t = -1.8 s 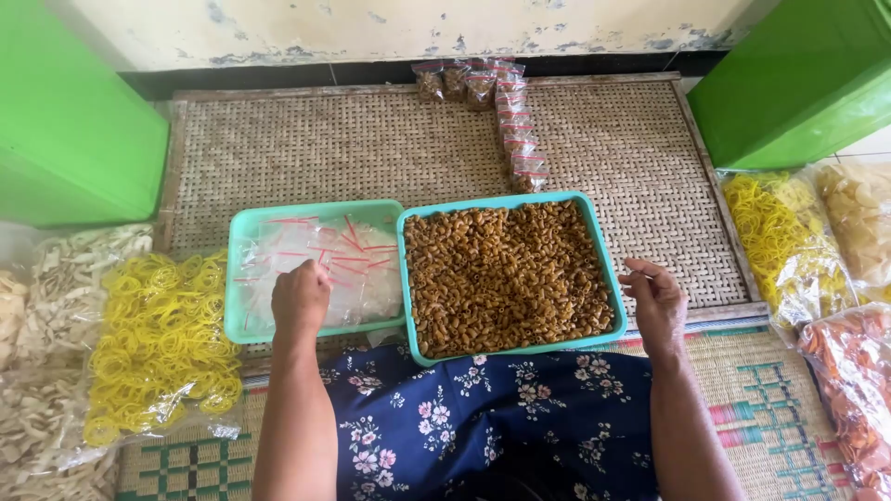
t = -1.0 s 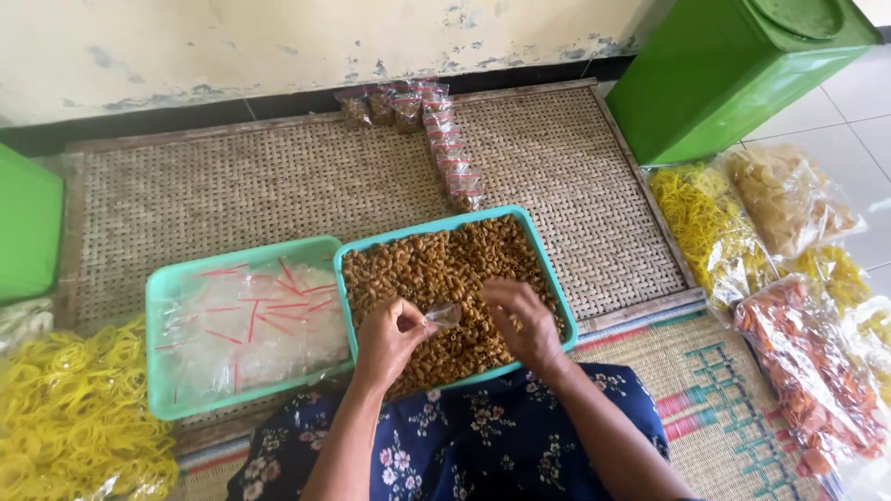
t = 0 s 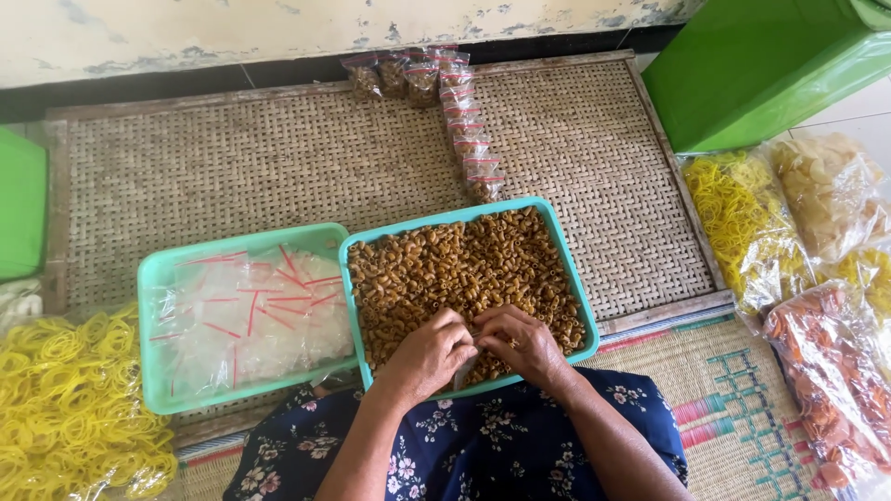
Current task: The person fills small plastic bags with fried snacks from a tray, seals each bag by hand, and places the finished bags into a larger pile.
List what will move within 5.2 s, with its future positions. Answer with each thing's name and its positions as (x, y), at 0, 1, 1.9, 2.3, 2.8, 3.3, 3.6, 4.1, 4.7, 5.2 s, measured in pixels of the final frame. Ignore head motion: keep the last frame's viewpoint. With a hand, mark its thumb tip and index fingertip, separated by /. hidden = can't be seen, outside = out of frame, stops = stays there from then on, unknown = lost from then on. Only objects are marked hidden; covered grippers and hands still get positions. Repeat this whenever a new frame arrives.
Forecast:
small clear plastic zip bag: (466, 362) (469, 362) (457, 309) (454, 301) (452, 305) (451, 305) (450, 303) (457, 307) (466, 305) (466, 300)
left hand: (473, 350)/(465, 352) (464, 349)/(469, 353) (440, 321)/(449, 320) (439, 315)/(448, 315) (442, 319)/(448, 320) (432, 317)/(445, 313) (433, 315)/(443, 315) (436, 317)/(448, 318) (445, 316)/(455, 318) (447, 315)/(459, 313)
right hand: (479, 340)/(481, 339) (490, 343)/(482, 340) (515, 347)/(507, 320) (503, 318)/(490, 311) (472, 297)/(462, 286) (471, 319)/(466, 308) (486, 322)/(480, 316) (529, 297)/(522, 292) (508, 314)/(501, 295) (507, 314)/(499, 298)

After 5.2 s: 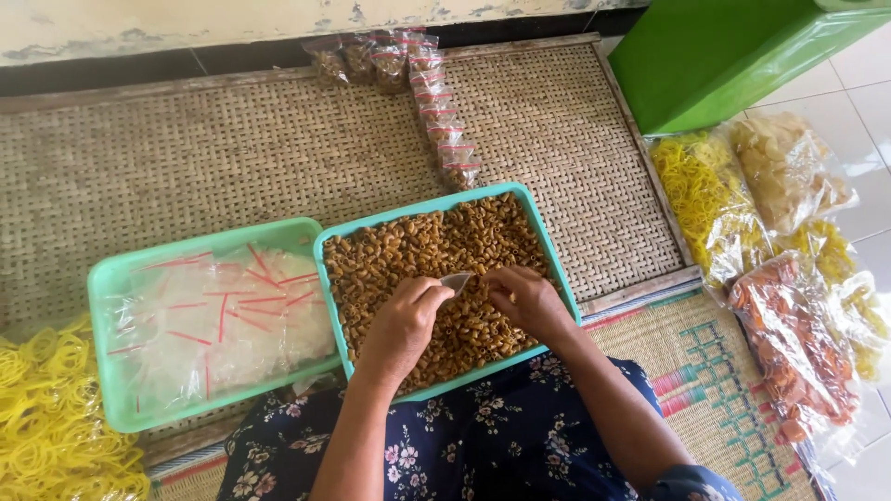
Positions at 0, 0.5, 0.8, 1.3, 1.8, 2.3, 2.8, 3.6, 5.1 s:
right hand: (493, 295)/(485, 280) (496, 267)/(487, 255) (481, 282)/(472, 273) (501, 271)/(490, 262) (494, 309)/(492, 299) (472, 283)/(464, 272) (384, 259)/(363, 247) (501, 293)/(489, 289) (493, 299)/(488, 286)

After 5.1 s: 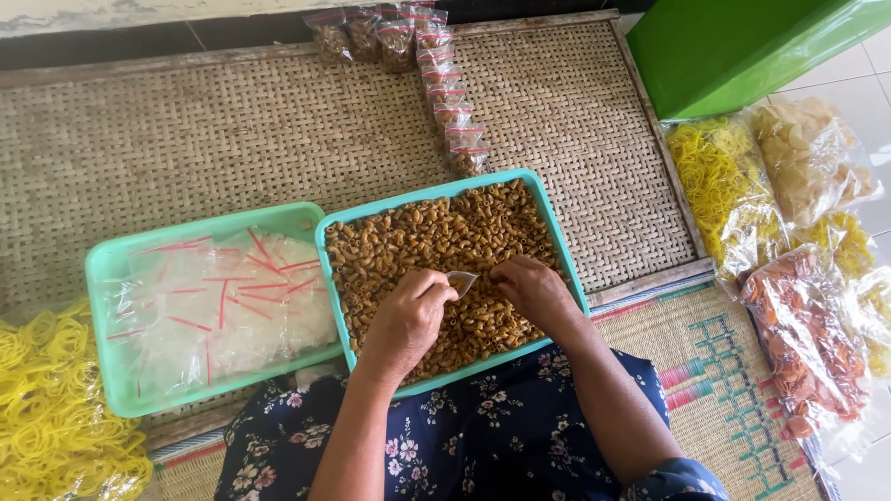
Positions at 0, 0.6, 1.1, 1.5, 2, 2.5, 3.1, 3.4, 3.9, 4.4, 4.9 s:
right hand: (500, 289)/(495, 275) (500, 276)/(493, 264) (494, 278)/(486, 273) (512, 262)/(504, 256) (505, 297)/(498, 287) (498, 246)/(489, 237) (497, 275)/(489, 267) (486, 259)/(481, 246) (459, 230)/(452, 218) (467, 253)/(462, 246) (457, 253)/(445, 249)

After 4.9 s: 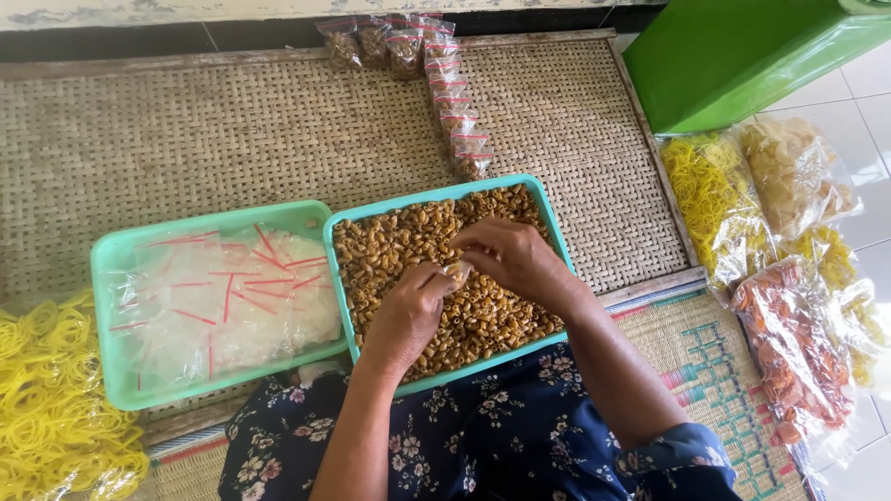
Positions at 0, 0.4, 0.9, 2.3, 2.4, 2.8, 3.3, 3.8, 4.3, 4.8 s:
right hand: (467, 252)/(455, 247) (431, 226)/(419, 213) (441, 231)/(438, 232) (520, 291)/(511, 270) (512, 291)/(505, 272) (506, 290)/(494, 270) (494, 265)/(489, 246) (472, 240)/(467, 230) (485, 249)/(475, 242) (460, 234)/(457, 229)

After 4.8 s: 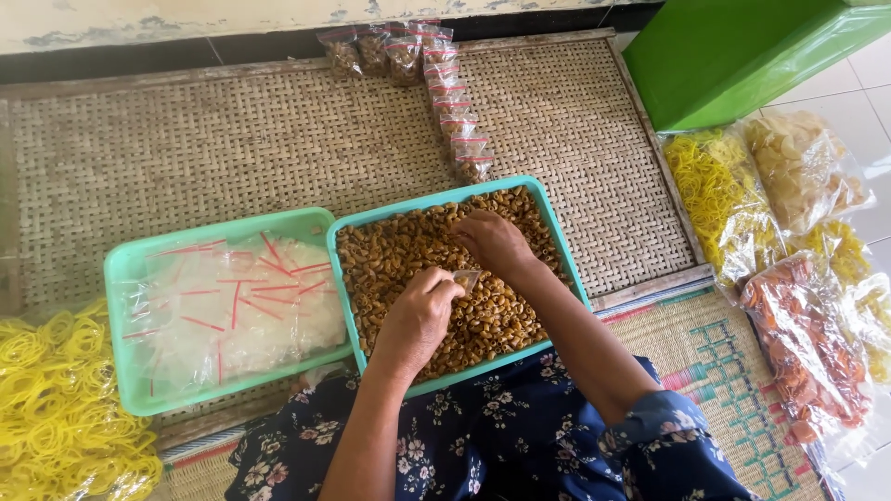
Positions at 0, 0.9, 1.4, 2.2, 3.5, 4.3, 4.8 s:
right hand: (460, 239)/(457, 234) (483, 253)/(479, 249) (507, 275)/(499, 267) (481, 275)/(468, 269) (484, 275)/(479, 266) (513, 271)/(510, 263) (508, 289)/(503, 280)

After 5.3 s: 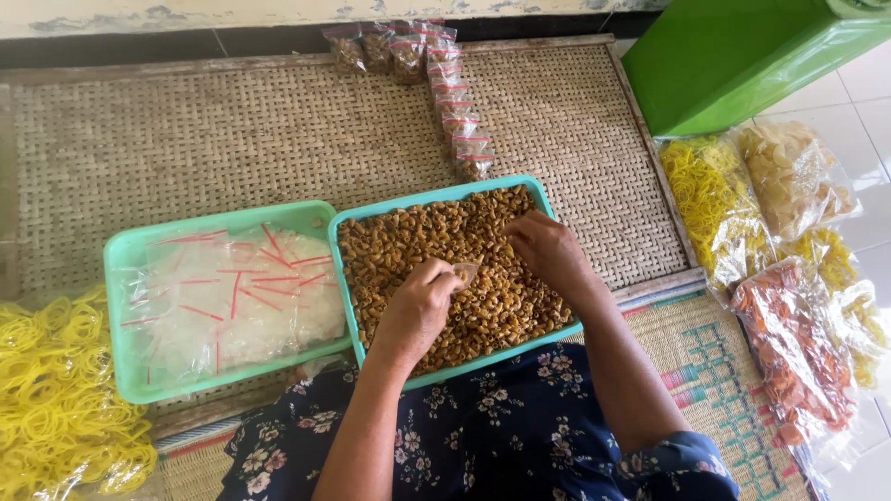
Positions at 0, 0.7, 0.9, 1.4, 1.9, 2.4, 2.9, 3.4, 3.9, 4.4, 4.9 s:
right hand: (514, 236)/(506, 232) (502, 282)/(499, 271) (503, 279)/(499, 268) (481, 221)/(467, 212) (464, 229)/(461, 219) (491, 254)/(486, 250) (453, 221)/(437, 202) (465, 230)/(459, 227) (469, 261)/(460, 255) (469, 232)/(463, 220) (485, 255)/(481, 251)

